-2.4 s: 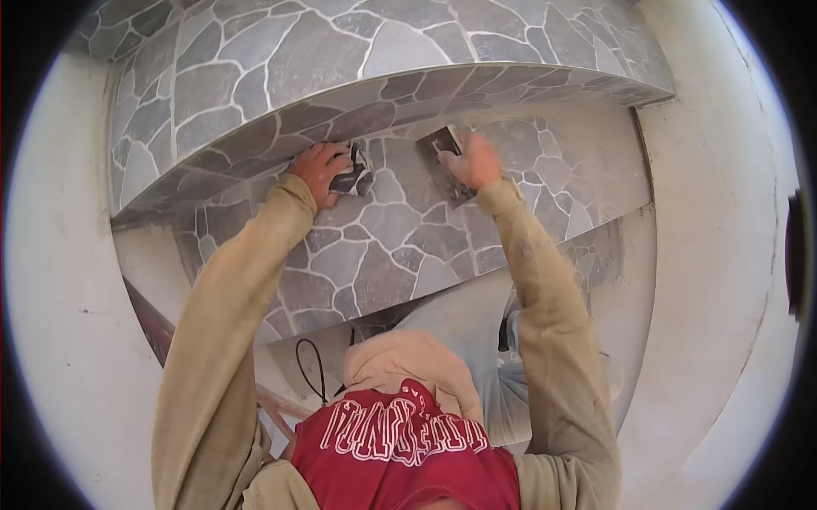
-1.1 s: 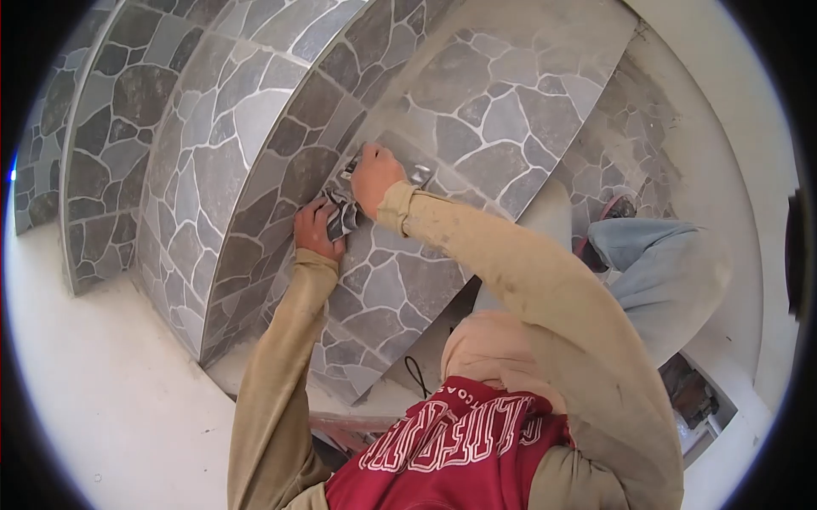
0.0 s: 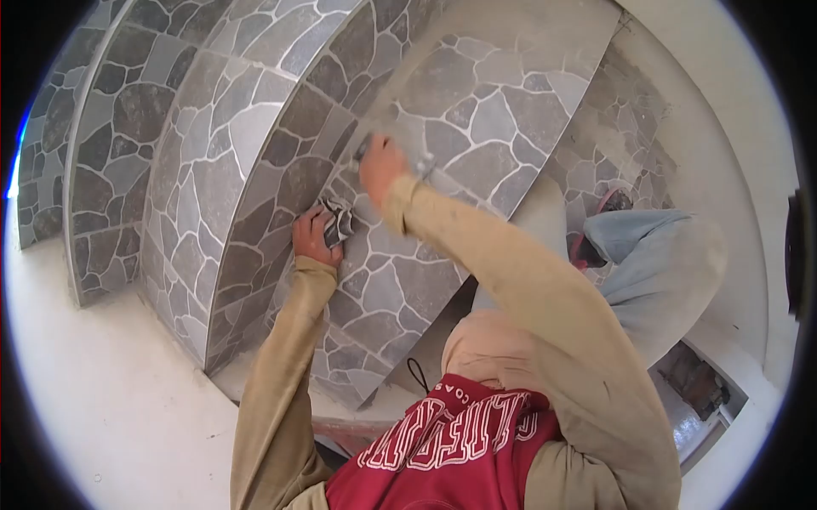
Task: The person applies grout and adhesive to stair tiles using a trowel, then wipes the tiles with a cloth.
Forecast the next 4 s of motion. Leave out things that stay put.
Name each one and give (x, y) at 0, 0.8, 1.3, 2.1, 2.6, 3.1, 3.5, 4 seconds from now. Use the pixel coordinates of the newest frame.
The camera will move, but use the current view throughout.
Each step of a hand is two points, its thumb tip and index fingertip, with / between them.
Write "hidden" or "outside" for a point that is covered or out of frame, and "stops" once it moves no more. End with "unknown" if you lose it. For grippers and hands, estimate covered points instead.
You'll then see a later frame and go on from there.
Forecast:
flat metal scraper trowel: (398, 156) (406, 214) (428, 128) (379, 166) (402, 105) (422, 188) (382, 182) (380, 123)
black and white patterned cloth: (336, 223) (335, 221) (333, 221) (328, 222) (328, 221) (319, 244) stops
left hand: (336, 236)/(331, 216) (334, 234)/(330, 213) (331, 237)/(324, 217) (330, 239)/(322, 218) (333, 238)/(323, 217) (326, 261)/(313, 240) stops
right hand: (363, 174)/(373, 151) (382, 214)/(378, 194) (408, 143)/(413, 132) (384, 165)/(383, 159) (414, 105)/(414, 100) (424, 190)/(410, 179) (385, 170)/(373, 168) (382, 115)/(371, 112)

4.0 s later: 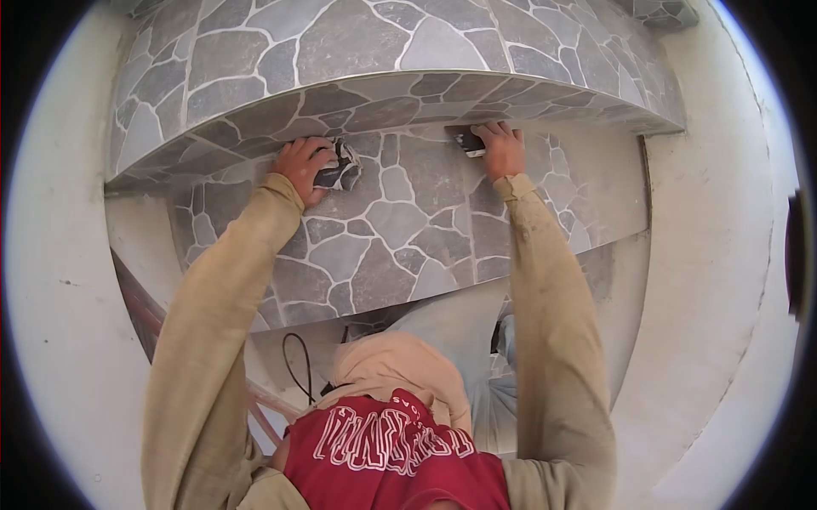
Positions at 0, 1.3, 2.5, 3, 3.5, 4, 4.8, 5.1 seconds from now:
flat metal scraper trowel: (472, 140) (415, 172) (463, 140) (479, 136) (490, 141) (462, 158) (539, 153) (499, 156)
right hand: (481, 139)/(475, 127) (419, 180)/(413, 172) (472, 144)/(469, 137) (487, 143)/(481, 132) (494, 150)/(493, 143) (471, 163)/(468, 150) (557, 157)/(555, 153) (499, 168)/(491, 149)

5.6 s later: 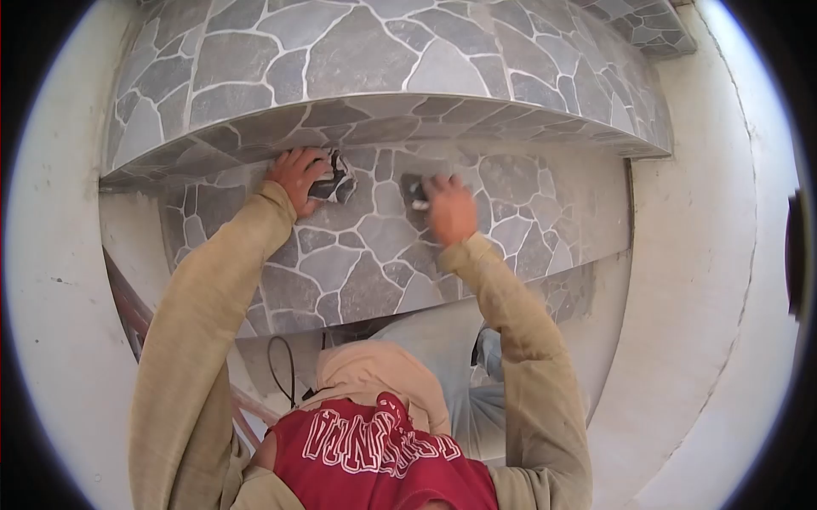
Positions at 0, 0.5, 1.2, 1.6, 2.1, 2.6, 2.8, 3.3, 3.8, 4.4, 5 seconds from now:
flat metal scraper trowel: (424, 191) (410, 190) (424, 189) (462, 155) (470, 160) (454, 167) (430, 177) (464, 173) (482, 177) (543, 161) (516, 175)
right hand: (444, 185)/(437, 174) (423, 195)/(417, 184) (443, 182)/(435, 172) (462, 165)/(460, 159) (474, 165)/(469, 156) (460, 168)/(456, 163) (436, 181)/(435, 176) (469, 183)/(469, 170) (487, 185)/(486, 172) (543, 176)/(547, 175) (518, 172)/(523, 174)

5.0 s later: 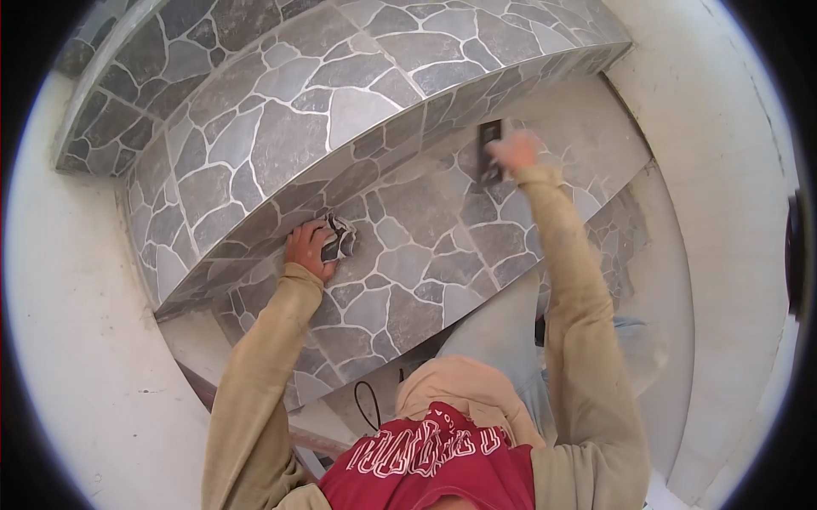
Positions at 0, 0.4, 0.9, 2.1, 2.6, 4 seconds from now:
flat metal scraper trowel: (490, 153) (499, 144) (512, 133) (431, 195) (461, 158) (464, 158)
right hand: (489, 149)/(497, 148) (483, 144)/(493, 140) (509, 139)/(517, 136) (450, 189)/(444, 178) (464, 175)/(462, 170) (471, 158)/(471, 156)

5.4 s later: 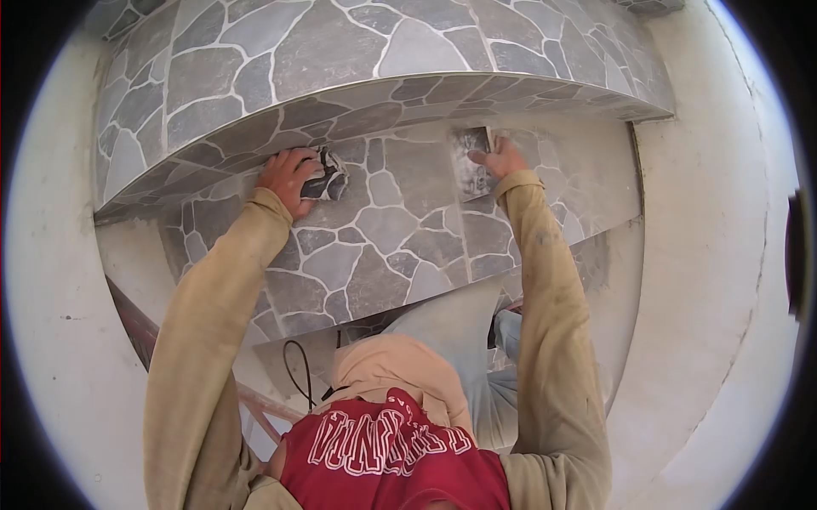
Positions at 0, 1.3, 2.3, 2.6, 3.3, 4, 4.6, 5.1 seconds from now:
flat metal scraper trowel: (472, 163) (470, 156) (427, 166) (429, 165) (472, 158) (466, 159) (475, 160) (468, 157)
right hand: (476, 157)/(499, 142) (474, 142)/(479, 149) (441, 153)/(462, 162) (442, 150)/(459, 157) (473, 142)/(483, 133) (467, 143)/(480, 131) stops

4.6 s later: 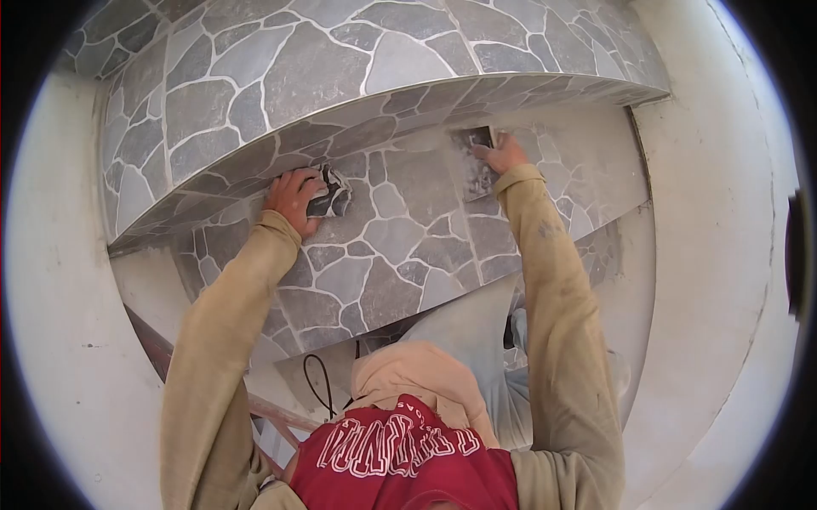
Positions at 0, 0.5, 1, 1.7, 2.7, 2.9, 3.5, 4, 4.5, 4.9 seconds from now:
flat metal scraper trowel: (475, 163) (468, 161) (423, 188) (434, 174) (445, 162) (584, 175) (668, 294) (664, 314) (659, 309) (660, 306)
black and white patterned cloth: (328, 193) (329, 193) (330, 194) (330, 194) (328, 195) (328, 193) (618, 158) (345, 173) (480, 171) (482, 254)
left hand: (315, 211)/(322, 185) (315, 212)/(323, 186) (317, 212)/(324, 187) (319, 211)/(327, 186) (317, 211)/(323, 187) (315, 211)/(323, 186) (599, 164)/(606, 151) (368, 170)/(335, 169) (455, 203)/(472, 165) (485, 278)/(479, 263)
right hand: (471, 149)/(483, 137) (465, 148)/(477, 137) (417, 198)/(420, 185) (416, 162)/(424, 156) (453, 145)/(461, 135) (589, 168)/(591, 164) (679, 291)/(677, 286) (673, 312)/(667, 310) (667, 304)/(664, 299) (671, 302)/(668, 297)

